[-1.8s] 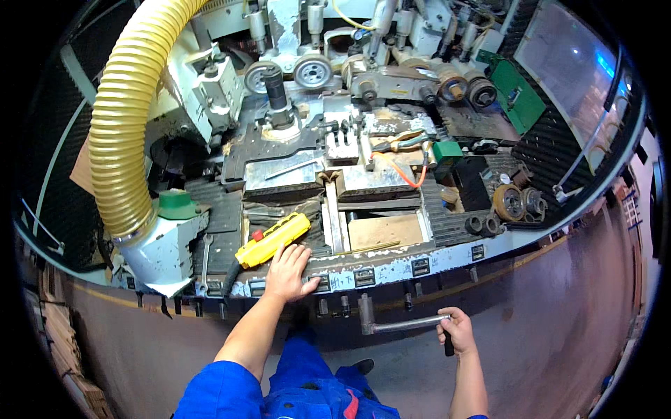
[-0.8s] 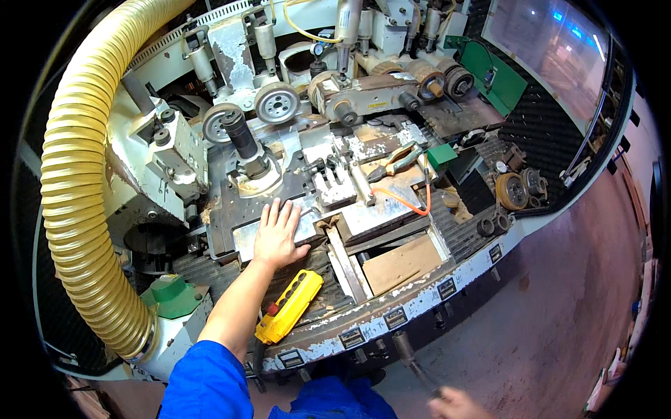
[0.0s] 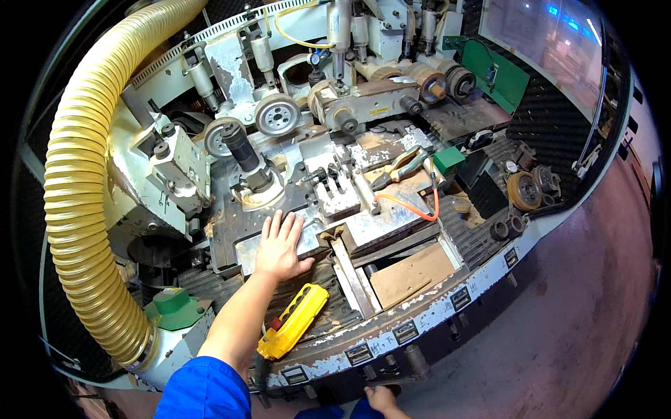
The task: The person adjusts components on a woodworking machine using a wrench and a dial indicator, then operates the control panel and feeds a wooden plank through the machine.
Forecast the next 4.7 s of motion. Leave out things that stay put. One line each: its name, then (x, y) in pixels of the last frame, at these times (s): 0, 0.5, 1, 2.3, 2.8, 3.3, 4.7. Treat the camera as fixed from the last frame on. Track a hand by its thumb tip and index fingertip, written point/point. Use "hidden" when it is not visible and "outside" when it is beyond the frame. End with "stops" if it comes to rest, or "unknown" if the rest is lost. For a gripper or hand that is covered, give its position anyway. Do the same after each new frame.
metal crank wrench with black grip: (396, 381) (433, 367) (465, 363) (412, 398) (391, 398) (383, 391) (420, 373)
right hand: (367, 387)/(374, 389) (447, 353)/(450, 352) (498, 359)/(505, 358) outside/(395, 418) (355, 416)/(361, 415) (350, 400)/(355, 399) (425, 361)/(427, 359)

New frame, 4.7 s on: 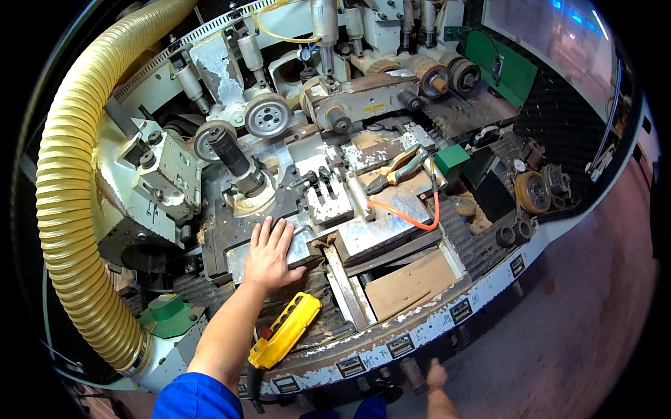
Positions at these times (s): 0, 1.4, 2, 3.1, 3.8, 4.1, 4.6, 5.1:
metal crank wrench with black grip: (421, 379) (448, 369) (452, 380) (401, 415) (378, 413) stops
right hand: (427, 367)/(429, 365) (472, 356)/(477, 351) (500, 367)/(506, 364) outside outside/(346, 416) outside (487, 384)/(493, 368) (511, 272)/(511, 256)

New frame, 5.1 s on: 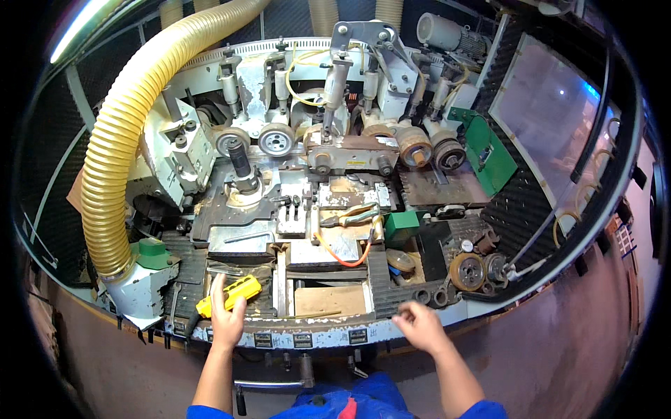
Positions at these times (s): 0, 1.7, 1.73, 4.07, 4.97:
metal crank wrench with black grip: (270, 384) (270, 384) (270, 384) (270, 384) (259, 404)
left hand: (242, 298)/(223, 275) (316, 90)/(315, 99) (315, 90)/(314, 99) (229, 383)/(204, 374) (236, 383)/(238, 392)
right hand: (394, 318)/(401, 308) (368, 139)/(377, 126) (368, 139)/(377, 126) (370, 133)/(377, 122) (368, 139)/(376, 126)

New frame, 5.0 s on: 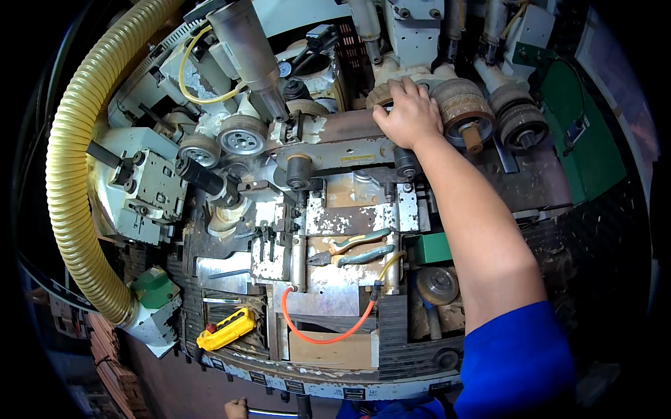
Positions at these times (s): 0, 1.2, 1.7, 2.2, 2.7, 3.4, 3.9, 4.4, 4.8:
left hand: (258, 389)/(261, 396) (237, 396)/(237, 404) (248, 388)/(246, 390) (257, 386)/(259, 389) (259, 391)/(258, 392) (266, 393)/(253, 392) stops
right hand: (381, 108)/(394, 81) (390, 120)/(404, 103) (382, 106)/(395, 81) (379, 106)/(391, 81) (375, 107)/(386, 81) (374, 107)/(387, 83) (382, 104)/(395, 79) stops

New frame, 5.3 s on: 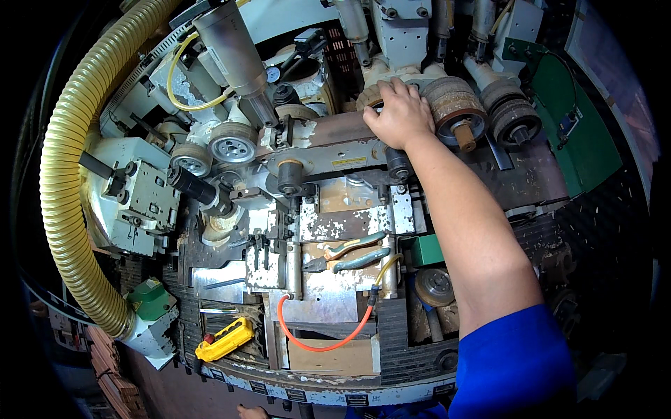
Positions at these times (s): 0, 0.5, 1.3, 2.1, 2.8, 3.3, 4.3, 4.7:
left hand: (268, 399)/(257, 399) (266, 401)/(254, 403) (265, 398)/(254, 399) (269, 395)/(258, 396) (226, 397)/(217, 397) (228, 133)/(220, 121) (281, 89)/(279, 95) (276, 86)/(270, 94)
right hand: (372, 108)/(385, 82) (371, 108)/(384, 84) (370, 107)/(383, 85) (370, 109)/(383, 83) (385, 108)/(398, 82) (371, 112)/(384, 85) stops

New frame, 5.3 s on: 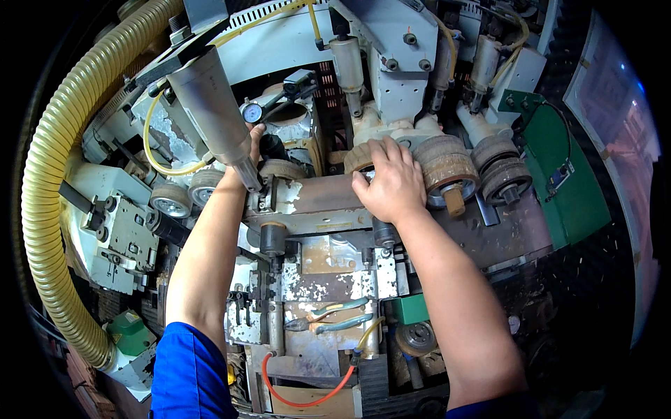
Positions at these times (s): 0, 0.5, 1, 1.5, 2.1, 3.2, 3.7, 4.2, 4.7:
left hand: (261, 125)/(256, 137) (266, 135)/(262, 132) (279, 145)/(261, 135) (252, 154)/(247, 146) outside outside outside (618, 334)/(621, 314) (614, 310)/(612, 302)
right hand: (360, 173)/(376, 141) (358, 172)/(374, 141) (359, 172)/(376, 140) (355, 173)/(370, 139) (326, 191)/(360, 155) outside outside outside (583, 374)/(579, 378)

